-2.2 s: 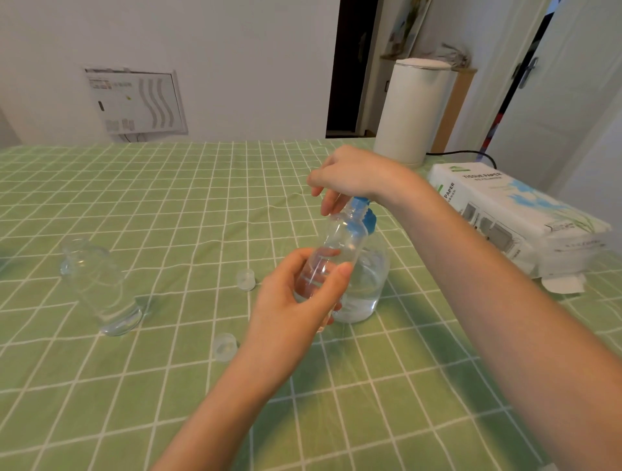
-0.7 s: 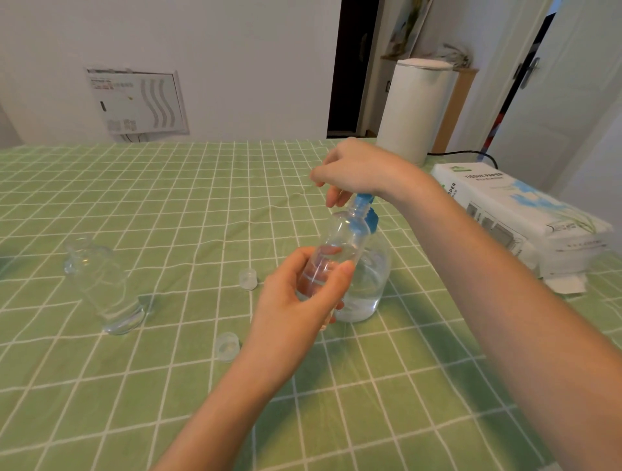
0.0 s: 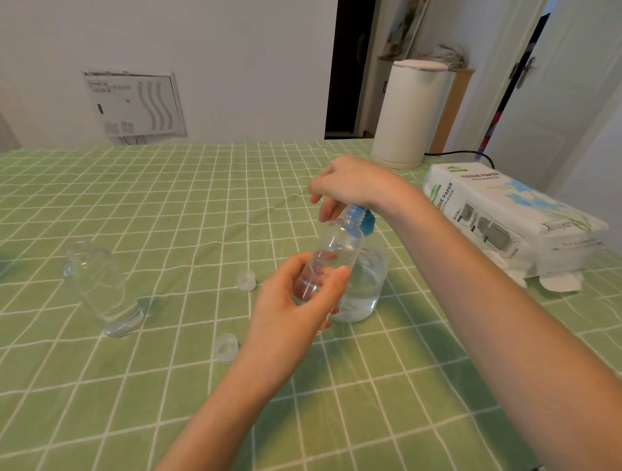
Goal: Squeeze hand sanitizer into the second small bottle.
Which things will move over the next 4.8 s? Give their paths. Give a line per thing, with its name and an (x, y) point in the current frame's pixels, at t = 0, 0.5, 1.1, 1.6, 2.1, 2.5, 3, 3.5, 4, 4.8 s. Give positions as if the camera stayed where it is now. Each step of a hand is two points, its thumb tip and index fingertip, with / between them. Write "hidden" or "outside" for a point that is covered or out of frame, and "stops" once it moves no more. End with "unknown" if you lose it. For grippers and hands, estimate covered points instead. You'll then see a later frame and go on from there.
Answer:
right hand: (309, 187)/(308, 204) (308, 178)/(308, 193) (312, 178)/(313, 192) (310, 188)/(308, 205) (310, 176)/(312, 188) (308, 190)/(308, 204) (309, 177)/(309, 190) (309, 188)/(308, 202) (304, 156)/(309, 184) (312, 186)/(313, 219)

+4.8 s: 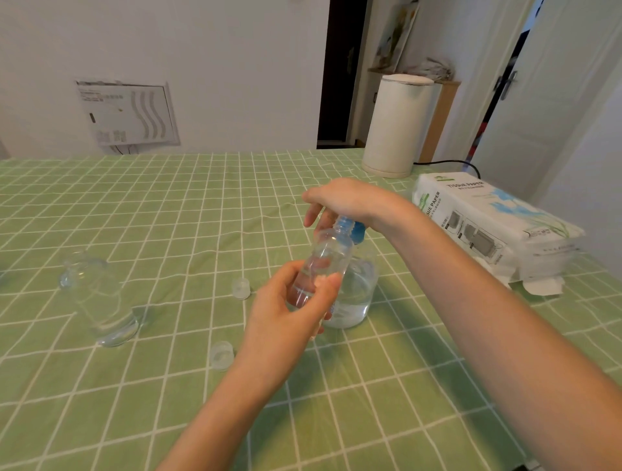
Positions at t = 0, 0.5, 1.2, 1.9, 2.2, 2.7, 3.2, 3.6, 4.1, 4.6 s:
right hand: (304, 196)/(306, 228) (295, 162)/(306, 208) (302, 187)/(307, 222) (301, 194)/(308, 224) (300, 193)/(307, 220) (300, 191)/(306, 220) (298, 182)/(307, 207) (298, 192)/(305, 222) (298, 184)/(305, 206) (298, 196)/(303, 222)

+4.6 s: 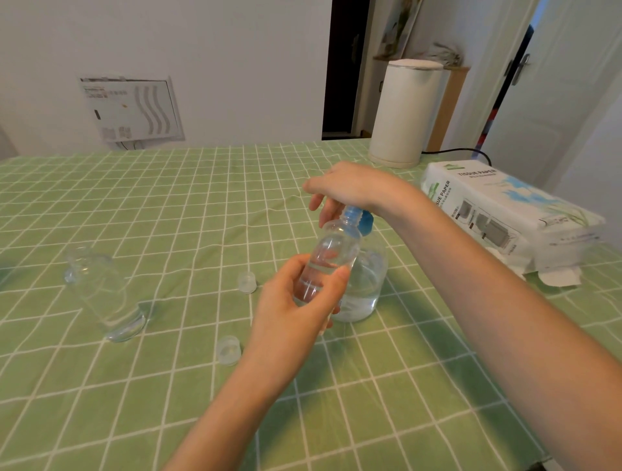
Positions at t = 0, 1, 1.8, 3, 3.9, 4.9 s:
right hand: (303, 187)/(309, 214) (302, 185)/(309, 213) (293, 152)/(308, 198) (297, 154)/(309, 199) (294, 155)/(308, 196) (293, 161)/(306, 203)

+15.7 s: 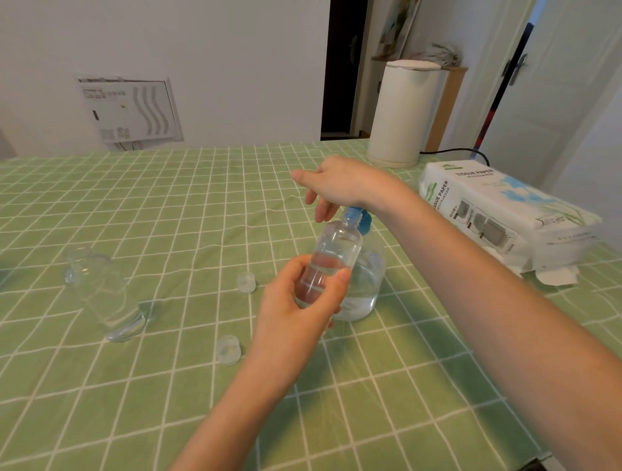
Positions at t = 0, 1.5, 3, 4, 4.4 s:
left hand: (351, 272)/(348, 263) (350, 272)/(349, 261) (351, 272)/(349, 261) (351, 271)/(337, 252) (350, 276)/(333, 249)
right hand: (291, 169)/(305, 204) (290, 166)/(304, 200) (288, 163)/(304, 197) (295, 158)/(300, 191) (306, 159)/(298, 180)

